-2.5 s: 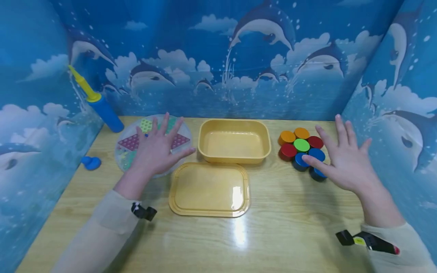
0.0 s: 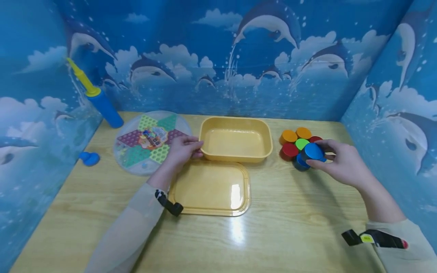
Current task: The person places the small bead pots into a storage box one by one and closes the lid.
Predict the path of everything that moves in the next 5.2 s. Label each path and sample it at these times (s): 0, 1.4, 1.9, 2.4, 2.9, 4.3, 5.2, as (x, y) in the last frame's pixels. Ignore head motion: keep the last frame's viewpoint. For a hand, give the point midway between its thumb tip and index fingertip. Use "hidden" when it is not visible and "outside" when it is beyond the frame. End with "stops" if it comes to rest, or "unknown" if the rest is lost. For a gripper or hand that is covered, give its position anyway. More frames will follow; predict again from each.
blue bead pot: (313, 154) (235, 128) (220, 131) (212, 133) stops
right hand: (309, 152) (233, 128) (217, 131) (210, 133) (228, 131) (310, 143) (318, 156)

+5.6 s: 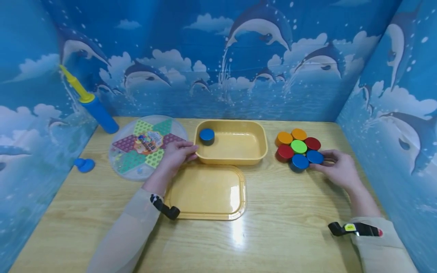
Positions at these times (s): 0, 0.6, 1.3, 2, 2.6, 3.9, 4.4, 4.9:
blue bead pot: (314, 159) (319, 152) (291, 135) (251, 131) (229, 133) (221, 136) stops
right hand: (314, 158) (320, 150) (289, 132) (250, 130) (228, 133) (243, 132) (269, 137) (293, 146)

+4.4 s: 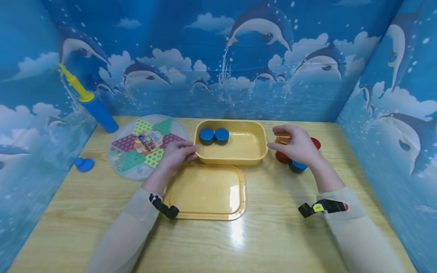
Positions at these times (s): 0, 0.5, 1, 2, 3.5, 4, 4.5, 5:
blue bead pot: (298, 167) (298, 167) (298, 167) (304, 151) (238, 134) stops
right hand: (270, 137) (293, 147) (301, 157) (301, 148) (236, 133) (234, 134) (259, 128) (296, 127)

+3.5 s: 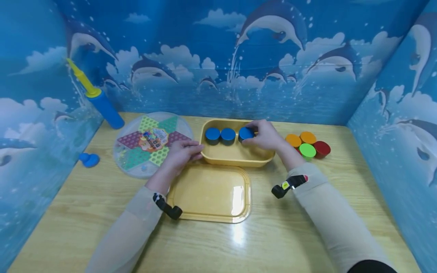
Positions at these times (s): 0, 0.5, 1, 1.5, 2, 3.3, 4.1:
red bead pot: (322, 149) (322, 149) (322, 149) (322, 149) (324, 148) (311, 133) (267, 133)
right hand: (243, 134) (241, 135) (267, 130) (306, 130) (320, 143) (306, 130) (264, 131)

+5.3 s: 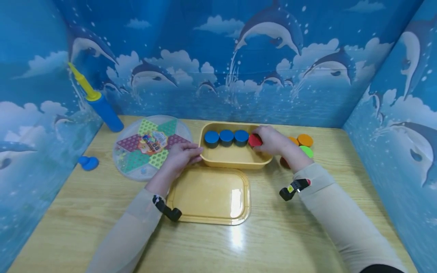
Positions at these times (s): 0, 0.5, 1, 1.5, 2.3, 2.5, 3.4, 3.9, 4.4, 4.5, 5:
green bead pot: (307, 152) (307, 152) (307, 152) (307, 152) (305, 153) (305, 154) (309, 145) (294, 139) (264, 137) (258, 137) (233, 141)
right hand: (251, 142) (252, 140) (266, 140) (292, 143) (305, 151) (305, 152) (309, 143) (292, 136) (263, 136) (257, 137) (231, 142)

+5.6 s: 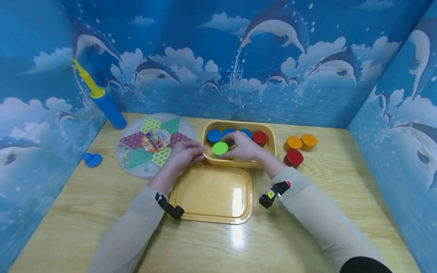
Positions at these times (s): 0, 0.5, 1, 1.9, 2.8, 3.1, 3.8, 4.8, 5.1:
red bead pot: (294, 159) (294, 159) (294, 159) (294, 159) (295, 158) (295, 158) (299, 150) (267, 136) (253, 137)
right hand: (218, 149) (211, 150) (222, 146) (278, 141) (294, 154) (293, 156) (296, 148) (262, 134) (249, 136)

